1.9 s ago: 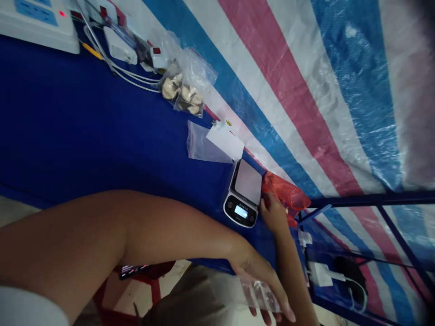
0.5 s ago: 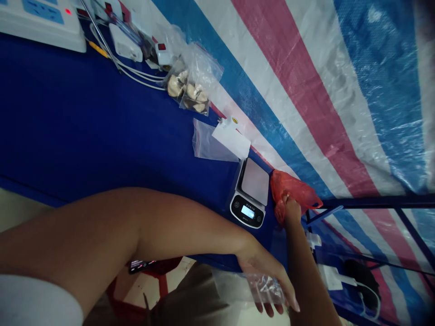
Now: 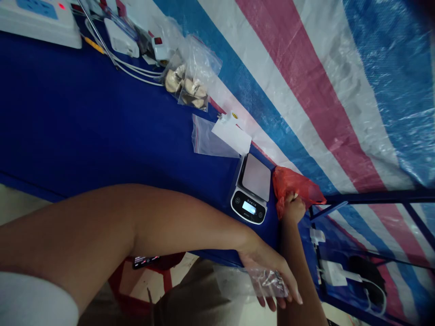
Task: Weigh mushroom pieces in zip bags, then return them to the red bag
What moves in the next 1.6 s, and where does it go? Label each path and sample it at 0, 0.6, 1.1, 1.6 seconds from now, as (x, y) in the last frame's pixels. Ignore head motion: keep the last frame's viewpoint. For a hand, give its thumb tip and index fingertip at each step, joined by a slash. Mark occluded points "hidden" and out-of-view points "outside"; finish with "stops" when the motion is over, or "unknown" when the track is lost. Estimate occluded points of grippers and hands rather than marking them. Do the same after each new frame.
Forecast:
clear zip bag: (253, 283) (260, 275) (264, 265) (267, 266)
red plastic bag: (295, 189) (303, 203) stops
handful of dried mushroom pieces: hidden (332, 216) (305, 221) (313, 251)
left hand: (291, 307)/(293, 307) (307, 290)/(300, 286) (304, 281)/(300, 269) (304, 282)/(303, 271)
right hand: (292, 194)/(290, 198) (331, 212)/(320, 212) (301, 215)/(294, 221) (299, 251)/(292, 249)

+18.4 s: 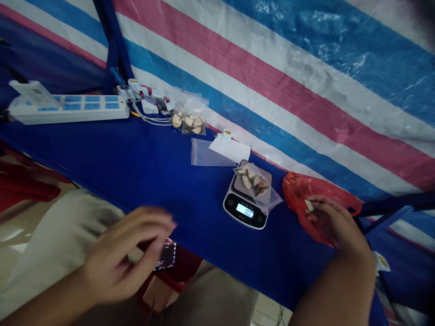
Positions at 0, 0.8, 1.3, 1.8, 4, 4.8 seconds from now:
single dried mushroom piece: (310, 206) (291, 197) hidden hidden hidden hidden
right hand: (310, 204)/(309, 199) (290, 193)/(293, 189) (296, 194)/(302, 202) (273, 190)/(276, 202) (303, 180)/(309, 198) (287, 183)/(293, 196)

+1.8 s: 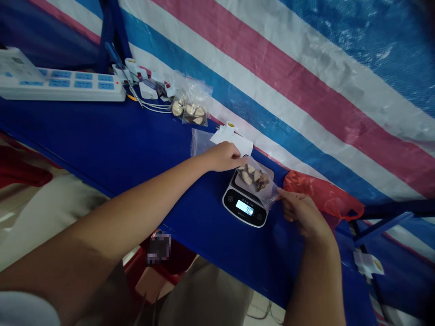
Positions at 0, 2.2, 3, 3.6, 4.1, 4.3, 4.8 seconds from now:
clear zip bag: (256, 180) (259, 179) (259, 179) (259, 179) (259, 179) (260, 180) (271, 181)
handful of dried mushroom pieces: (254, 177) (257, 177) (257, 177) (257, 177) (257, 177) (258, 178) (230, 152)
left hand: (248, 162)/(227, 163) (236, 135)/(225, 144) (236, 136)/(221, 144) (244, 139)/(241, 125) (245, 141)/(242, 127) (258, 164)/(259, 138) (270, 186)/(296, 160)
right hand: (276, 188)/(277, 201) (307, 180)/(312, 198) (290, 181)/(295, 196) (293, 178)/(288, 195) (291, 179)/(285, 195) (280, 183)/(281, 194) (288, 183)/(284, 183)

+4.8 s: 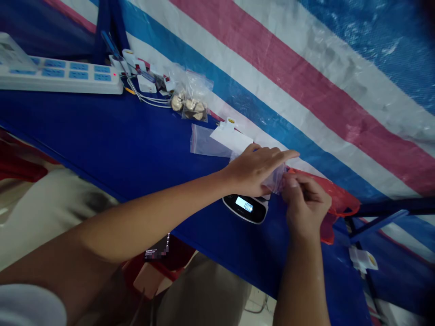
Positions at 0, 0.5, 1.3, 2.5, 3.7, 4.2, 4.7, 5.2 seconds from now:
clear zip bag: (272, 177) (201, 93) (174, 98) stops
clear zip bag: (209, 142) (209, 142) (209, 142) (223, 125) (254, 251) (254, 250) (252, 228) (250, 214)
handful of dried mushroom pieces: (229, 148) (196, 116) (171, 104) stops
single dried mushroom piece: hidden hidden hidden hidden hidden (275, 219) (249, 249) (249, 236)
left hand: (271, 182)/(298, 157) (223, 82)/(205, 38) (179, 127)/(178, 116) (215, 114)/(211, 114) (265, 223)/(263, 222) (262, 231)/(259, 222) (289, 188)/(300, 205) (282, 183)/(301, 183)
right hand: (289, 180)/(285, 180) (297, 174)/(286, 180) (290, 174)/(281, 181) (288, 175)/(280, 183) (284, 200)/(279, 179) (279, 201)/(272, 194) (287, 206)/(293, 197) (319, 187)/(309, 188)

